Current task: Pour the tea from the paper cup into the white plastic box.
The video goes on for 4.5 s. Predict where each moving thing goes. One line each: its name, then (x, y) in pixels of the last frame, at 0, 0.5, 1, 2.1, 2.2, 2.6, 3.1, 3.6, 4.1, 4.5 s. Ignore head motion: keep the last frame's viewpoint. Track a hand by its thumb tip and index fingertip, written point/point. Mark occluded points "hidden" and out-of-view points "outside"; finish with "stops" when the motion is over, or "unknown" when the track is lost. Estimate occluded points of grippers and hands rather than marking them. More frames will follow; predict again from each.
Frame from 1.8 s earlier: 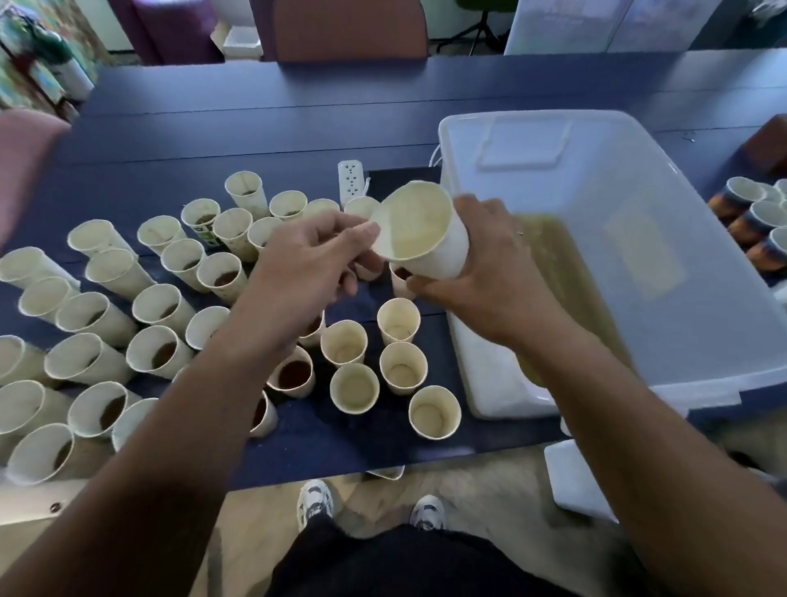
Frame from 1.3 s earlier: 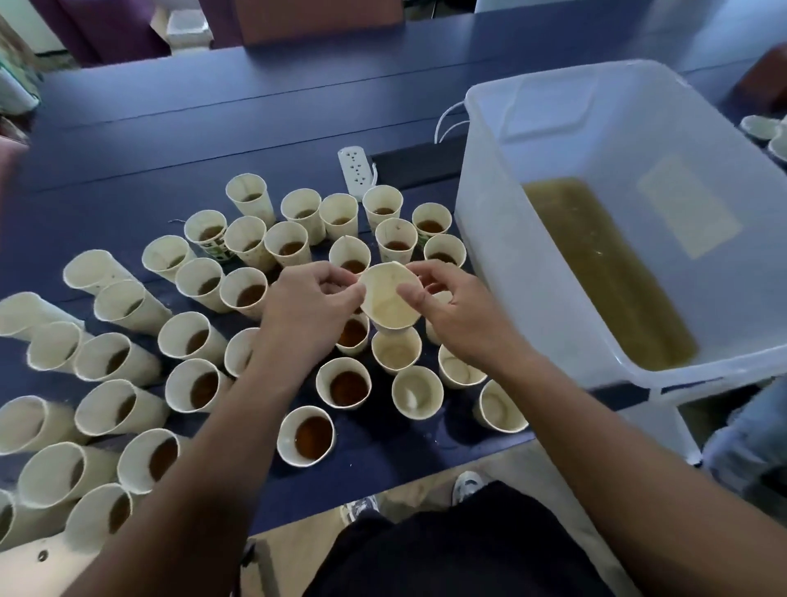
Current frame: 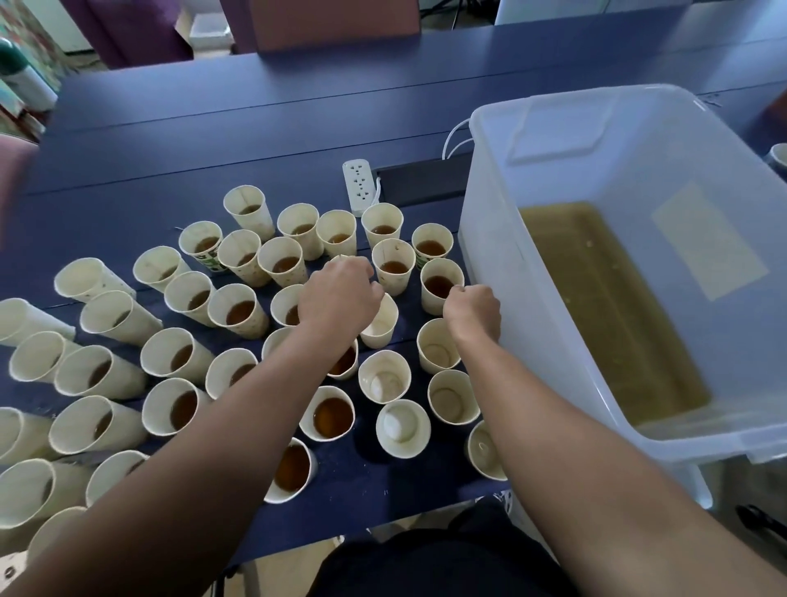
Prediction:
white paper cup: (440, 284) (436, 275) (433, 269) (656, 237) (656, 241) (641, 259) (629, 259) (629, 256) (627, 244) (627, 263)
left hand: (371, 276)/(369, 271) (398, 261)/(399, 268) (396, 234)/(395, 261) (557, 270)/(544, 241) (561, 277)/(545, 240) stops
right hand: (465, 287)/(463, 299) (466, 271)/(455, 301) (480, 230)/(462, 292) (622, 288)/(648, 224) (626, 291)/(651, 230) (634, 301)/(650, 248) (639, 293)/(653, 233) (645, 278)/(636, 225) (655, 256)/(638, 210) (654, 282)/(636, 239)

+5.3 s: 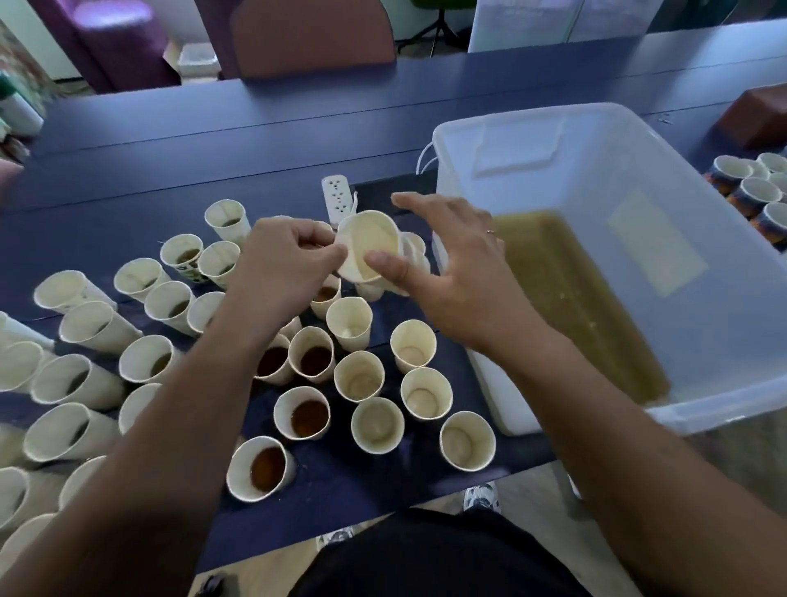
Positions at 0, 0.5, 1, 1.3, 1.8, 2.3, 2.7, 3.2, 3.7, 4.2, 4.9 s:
white paper cup: (371, 249) (393, 278) (403, 301) stops
white paper cup: (367, 271) (367, 271) (367, 271) (369, 271) (365, 265) (381, 247) (474, 215) (568, 234) (567, 238) (553, 243) (527, 196)
left hand: (342, 246)/(350, 252) (328, 267)/(336, 272) (330, 263)/(333, 267) (352, 250)/(341, 262) (348, 248)/(339, 253) (354, 221)/(346, 243) (395, 171)/(395, 204) (513, 285)/(493, 238) (511, 288)/(489, 237) (512, 288)/(489, 238) (482, 231)/(478, 227)
right hand: (371, 252)/(393, 197) (423, 264)/(416, 293) (425, 284)/(429, 291) (398, 272)/(419, 248) (393, 290)/(401, 260) (353, 276)/(391, 221) (427, 246)/(469, 187) (560, 269)/(574, 227) (578, 259)/(580, 211) (571, 254)/(562, 218) (522, 223)/(543, 170)

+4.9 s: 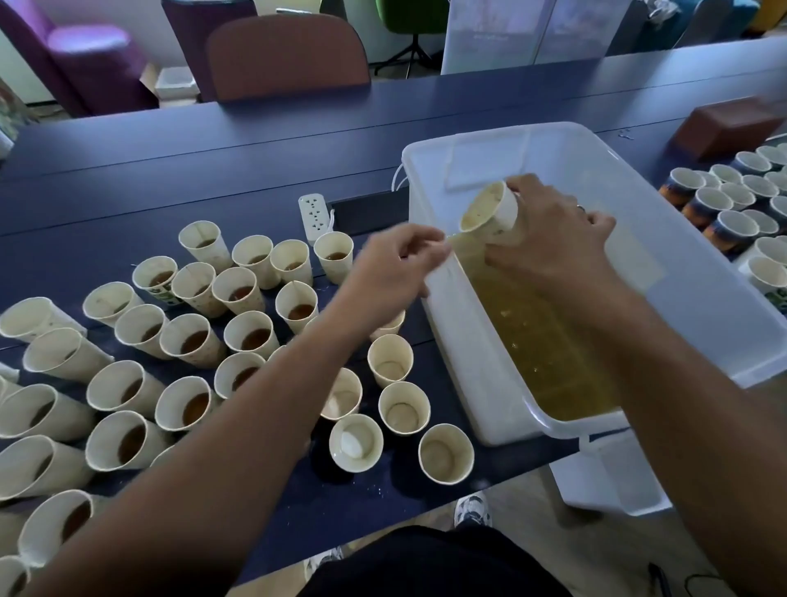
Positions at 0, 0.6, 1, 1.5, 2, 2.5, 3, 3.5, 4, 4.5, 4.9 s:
white paper cup: (491, 212) (339, 267) (331, 264) (336, 289) stops
green patterned paper cup: (380, 266) (380, 266) (380, 266) (377, 267) (376, 268) (362, 255) (344, 276) (403, 221) (526, 226) (551, 265) (557, 263)
left hand: (447, 246)/(444, 242) (308, 264)/(318, 260) (305, 243)/(308, 241) (307, 247)/(305, 234) (286, 262)/(292, 245) (316, 251)/(320, 258) (317, 257)/(303, 283) (365, 202)/(349, 231) (452, 237)/(442, 243) (473, 302)/(456, 260) (472, 302)/(455, 261)
right hand: (486, 237)/(503, 187) (317, 297)/(356, 244) (392, 265)/(399, 274) (395, 259)/(403, 277) (399, 266)/(402, 272) (392, 248)/(394, 265) (368, 253)/(375, 296) (373, 269)/(416, 200) (489, 262)/(532, 210) (543, 301)/(554, 254) (553, 295)/(560, 244)

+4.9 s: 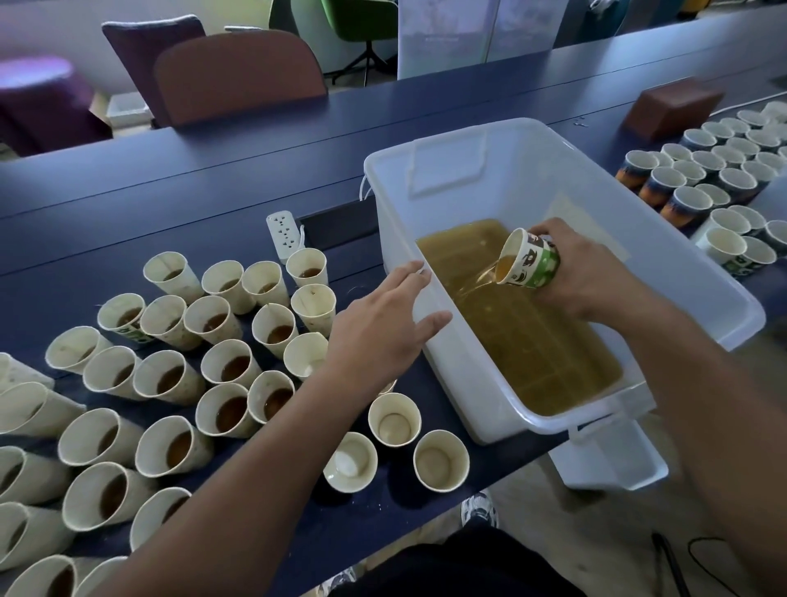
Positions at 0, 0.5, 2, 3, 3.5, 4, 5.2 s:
green patterned paper cup: (526, 259) (527, 252) (325, 273) (348, 292) stops
white paper cup: (307, 267) (307, 267) (307, 267) (307, 267) (308, 268) (312, 265) (444, 217)
left hand: (448, 307)/(427, 268) (448, 308)/(427, 267) (273, 266)/(273, 275) (257, 271)/(252, 275) (297, 255)/(287, 258) (287, 257)/(285, 257) (384, 182)/(392, 221)
right hand: (527, 290)/(528, 240) (538, 273)/(529, 224) (337, 237)/(338, 242) (349, 266)/(338, 263) (332, 226)/(321, 215) (350, 218)/(334, 196) (407, 263)/(445, 189)

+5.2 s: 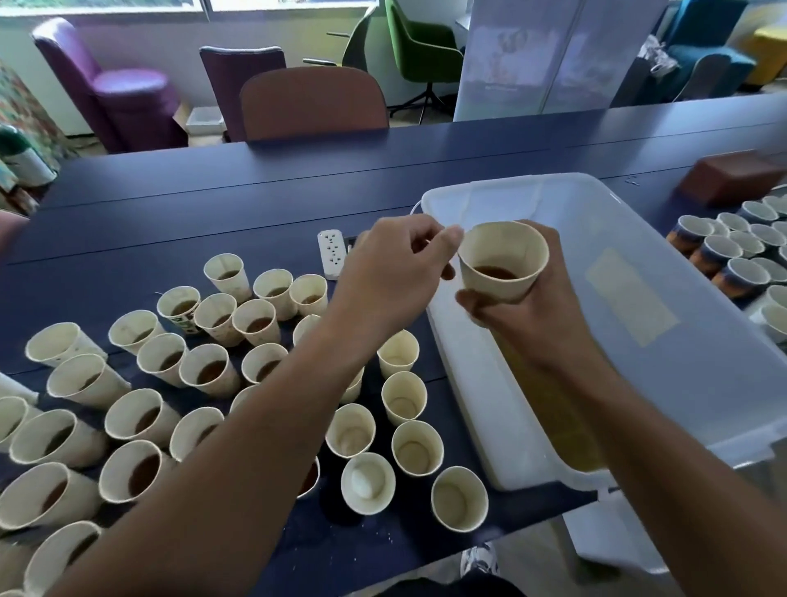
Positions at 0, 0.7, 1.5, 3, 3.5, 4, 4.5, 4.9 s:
white paper cup: (502, 261) (557, 310) (546, 317) (506, 250) (362, 303) (339, 347) (365, 266) (371, 284)
left hand: (452, 223)/(454, 259) (507, 348)/(479, 297) (505, 349)/(474, 296) (452, 278)/(448, 280) (315, 300)/(331, 321) (315, 347)/(315, 348) (301, 367)/(307, 355) (286, 363)/(291, 355)
right hand: (460, 298)/(505, 235) (545, 341)/(561, 289) (540, 340)/(544, 291) (496, 281)/(522, 221) (357, 342)/(372, 277) (352, 318)/(350, 319) (387, 255)/(383, 260) (393, 284)/(395, 285)

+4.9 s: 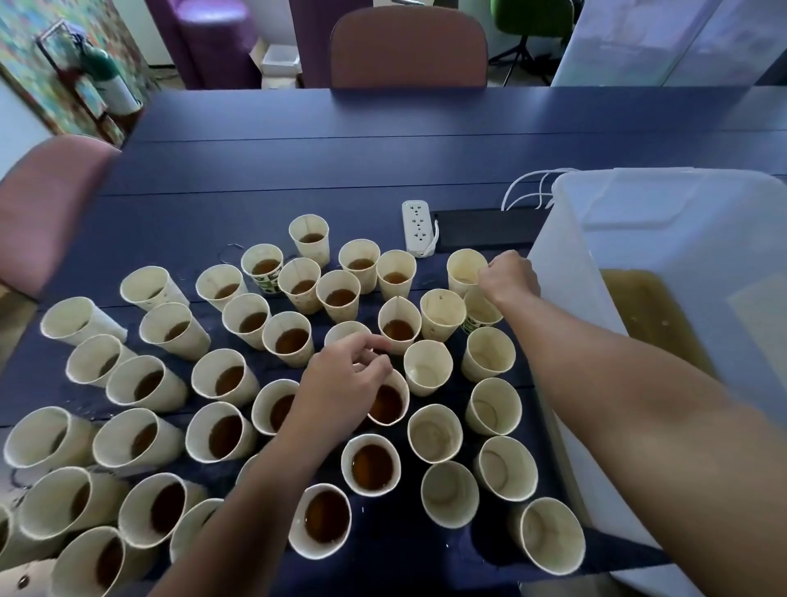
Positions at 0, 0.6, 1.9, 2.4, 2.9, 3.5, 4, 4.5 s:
white paper cup: (398, 324) (400, 324) (524, 282) (716, 298) outside (753, 346) (722, 347) (708, 341)
left hand: (386, 356)/(396, 350) (382, 310)/(370, 310) (494, 263)/(500, 280) (629, 252)/(620, 248) (687, 401)/(654, 328) (683, 408)/(638, 324) stops
right hand: (492, 275)/(491, 276) (459, 305)/(475, 275) (471, 334)/(522, 244) (643, 337)/(717, 263) (753, 368)/outside (747, 385)/(784, 326) (729, 370)/(755, 317) (739, 363)/(741, 304)

